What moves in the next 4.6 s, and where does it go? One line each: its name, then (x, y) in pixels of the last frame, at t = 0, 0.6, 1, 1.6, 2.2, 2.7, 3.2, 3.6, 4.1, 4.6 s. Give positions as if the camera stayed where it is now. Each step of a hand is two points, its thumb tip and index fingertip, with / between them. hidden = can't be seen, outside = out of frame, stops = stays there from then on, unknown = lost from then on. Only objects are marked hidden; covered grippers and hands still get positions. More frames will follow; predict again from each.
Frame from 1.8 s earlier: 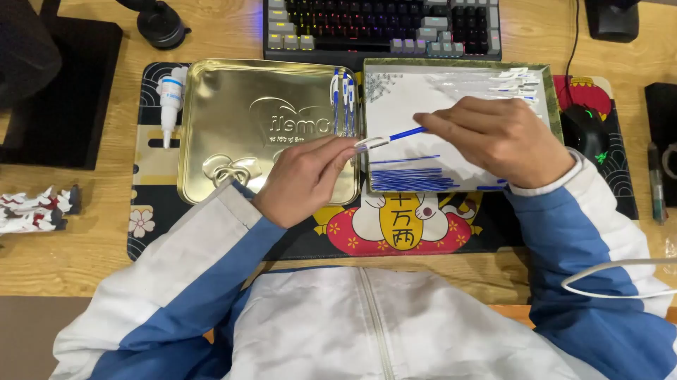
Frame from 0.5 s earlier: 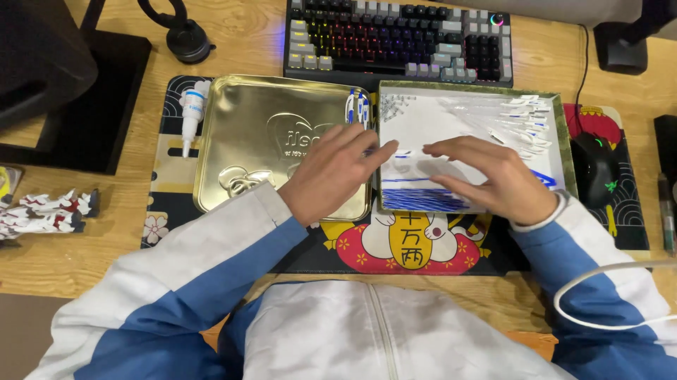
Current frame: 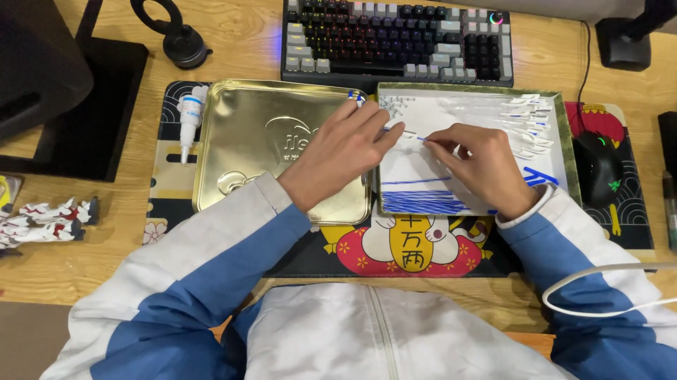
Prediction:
clear pen barrel with white clip: (389, 130) (375, 99) (372, 88) (375, 86) (424, 151) (487, 87) (500, 91) (499, 92) hidden hidden
thin blue ink refill: (421, 138) (427, 117) (433, 109) (418, 174) hidden hidden hidden hidden hidden hidden
left hand: (383, 124)/(397, 127) (353, 98)/(368, 90) (343, 93)/(361, 74) (341, 96)/(367, 73) (393, 152)/(422, 134) (349, 153)/(359, 122) (353, 161)/(355, 132) (353, 162)/(346, 130) (354, 164)/(346, 134) (351, 164)/(349, 136)
right hand: (430, 144)/(427, 138) (456, 132)/(457, 133) (459, 129)/(458, 130) (440, 183)/(429, 163) (425, 164)/(425, 146) (502, 93)/(511, 89) (530, 93)/(529, 88) (537, 85)/(531, 84) (423, 262)/(404, 230) outside

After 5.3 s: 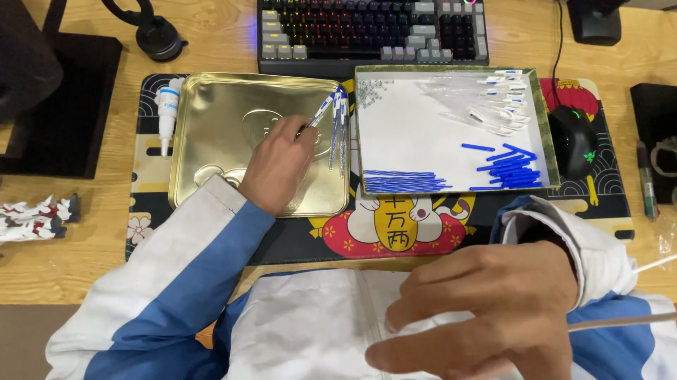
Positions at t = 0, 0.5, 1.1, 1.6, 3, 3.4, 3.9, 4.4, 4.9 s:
clear pen barrel with white clip: (316, 117) (310, 119) (317, 111) (325, 105) (326, 104) (324, 102) (330, 108) (344, 135) (335, 125)
blue pen plunger: hidden hidden hidden hidden hidden hidden hidden (369, 132) (472, 111)
left hand: (302, 147)/(307, 140) (299, 142)/(304, 115) (312, 125)/(324, 96) (320, 127)/(329, 96) (315, 131)/(329, 94) (315, 130)/(327, 91) (320, 128)/(335, 98) (331, 143)/(346, 127) (318, 138)/(334, 124)
right hand: (443, 365)/(388, 354) (333, 184)/(308, 171) (325, 151)/(323, 151) (329, 160)/(325, 161) (338, 156)/(340, 163) (337, 156)/(339, 163) (374, 103)/(358, 124) (371, 139)/(385, 145) (483, 120)/(466, 110)

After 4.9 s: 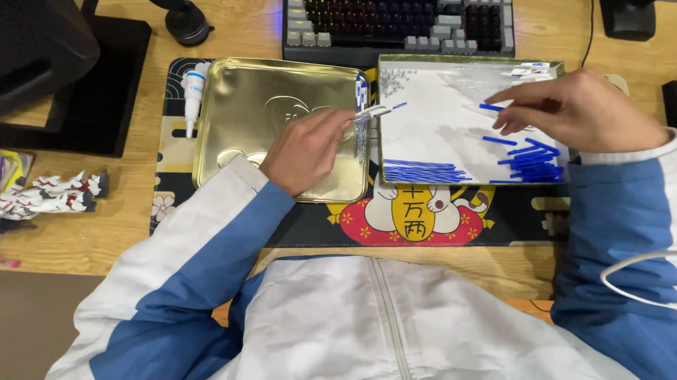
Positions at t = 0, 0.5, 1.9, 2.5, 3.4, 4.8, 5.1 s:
clear pen barrel with white clip: (355, 117) (364, 123) (368, 132) (371, 136) (370, 137) (371, 138) (389, 132)
blue pen plunger: (495, 108) (521, 153) hidden hidden hidden hidden hidden
thin blue ink refill: (396, 107) (402, 116) (405, 127) (407, 135) (405, 136) (405, 139) (418, 136)
clear pen barrel with white clip: (486, 100) (486, 100) (475, 106) (484, 104) (521, 105) hidden hidden
left hand: (338, 129)/(355, 115) (347, 133)/(360, 121) (355, 139)/(363, 130) (359, 142)/(366, 135) (359, 144)/(363, 135) (361, 145)/(364, 137) (369, 131)/(389, 127)
right hand: (506, 117)/(489, 107) (529, 167)/(515, 153) (479, 124)/(481, 116) (492, 117)/(494, 99) (530, 107)/(542, 105) (519, 127)/(528, 127) (451, 138)/(450, 120)

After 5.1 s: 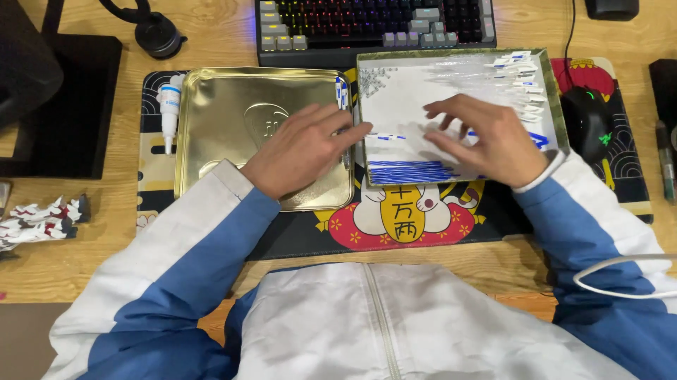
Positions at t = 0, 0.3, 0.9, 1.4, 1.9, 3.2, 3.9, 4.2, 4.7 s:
clear pen barrel with white clip: (368, 136) (364, 108) (340, 78) (337, 71) (348, 85) (502, 63) hidden hidden hidden
thin blue ink refill: (398, 137) (397, 122) (392, 111) (389, 141) hidden hidden hidden hidden hidden
left hand: (348, 136)/(368, 130) (358, 111)/(377, 101) (311, 75)/(336, 64) (308, 74)/(328, 54) (326, 86)/(346, 74) (308, 134)/(306, 104) stops
right hand: (433, 136)/(430, 118) (400, 132)/(401, 124) (406, 124)/(404, 112) (403, 146)/(393, 134) (421, 157)/(400, 148) (529, 68)/(538, 61) (468, 145)/(460, 119) (437, 150)/(433, 143) (407, 159)/(410, 154)

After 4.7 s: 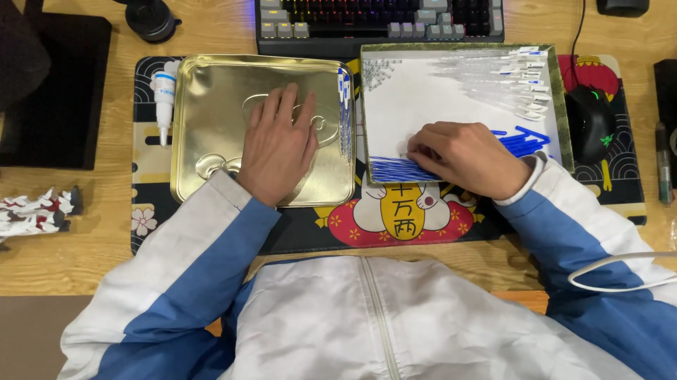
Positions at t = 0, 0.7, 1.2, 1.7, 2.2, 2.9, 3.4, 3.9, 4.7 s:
clear pen barrel with white clip: hidden hidden hidden (326, 119) (327, 117) (351, 112) (353, 112) (360, 135) (342, 107)
left hand: (312, 127)/(311, 99) (330, 136)/(329, 97) (344, 152)/(362, 116) (321, 129)/(328, 111) (330, 123)/(335, 104) (333, 142)/(352, 112) (330, 160)/(350, 109) (333, 146)/(370, 122) (329, 129)/(343, 93)
right hand: (412, 156)/(416, 150) (360, 161)/(357, 161) (334, 210)/(347, 211) (336, 207)/(350, 214) (352, 175)/(334, 178) (342, 177)/(359, 177) (332, 170)/(357, 185) (385, 120)/(381, 126) (361, 167)/(387, 162)

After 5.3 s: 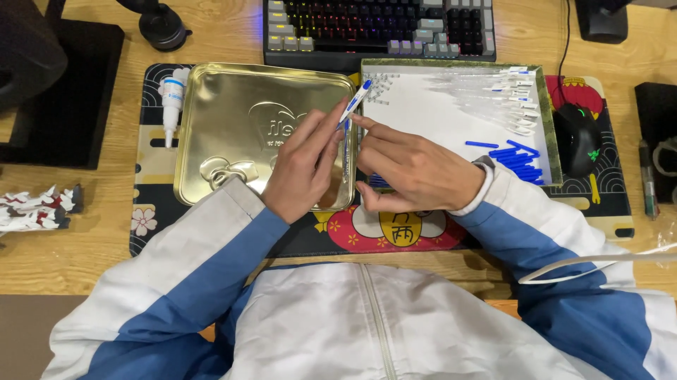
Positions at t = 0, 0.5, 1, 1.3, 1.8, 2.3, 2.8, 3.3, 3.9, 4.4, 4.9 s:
clear pen barrel with white clip: (349, 110) (355, 117) (356, 126) (368, 138) (365, 153) (361, 157) (372, 154) (383, 116) (365, 87) (358, 73) (360, 74)
blue pen plunger: (367, 84) (371, 98) (389, 117) (399, 129) (419, 135) (508, 153) hidden hidden hidden hidden hidden
thin blue ink refill: hidden hidden hidden hidden hidden hidden hidden (409, 126) (411, 110) (411, 97) (408, 135)
left hand: (336, 136)/(348, 99) (335, 147)/(352, 110) (335, 147)/(361, 117) (343, 150)/(371, 129) (353, 156)/(371, 144) (354, 157)/(371, 150) (344, 159)/(387, 148) (375, 117)/(393, 120) (342, 91)/(370, 79) (327, 74)/(358, 61) (335, 73)/(357, 61)
right hand: (352, 182)/(369, 176) (357, 186)/(362, 188) (390, 120)/(381, 128) (401, 132)/(397, 133) (441, 138)/(423, 125) (526, 163)/(510, 155) (444, 169)/(428, 133) (419, 128)/(414, 128) (428, 123)/(432, 124) (428, 117)/(435, 122) (433, 146)/(434, 143)

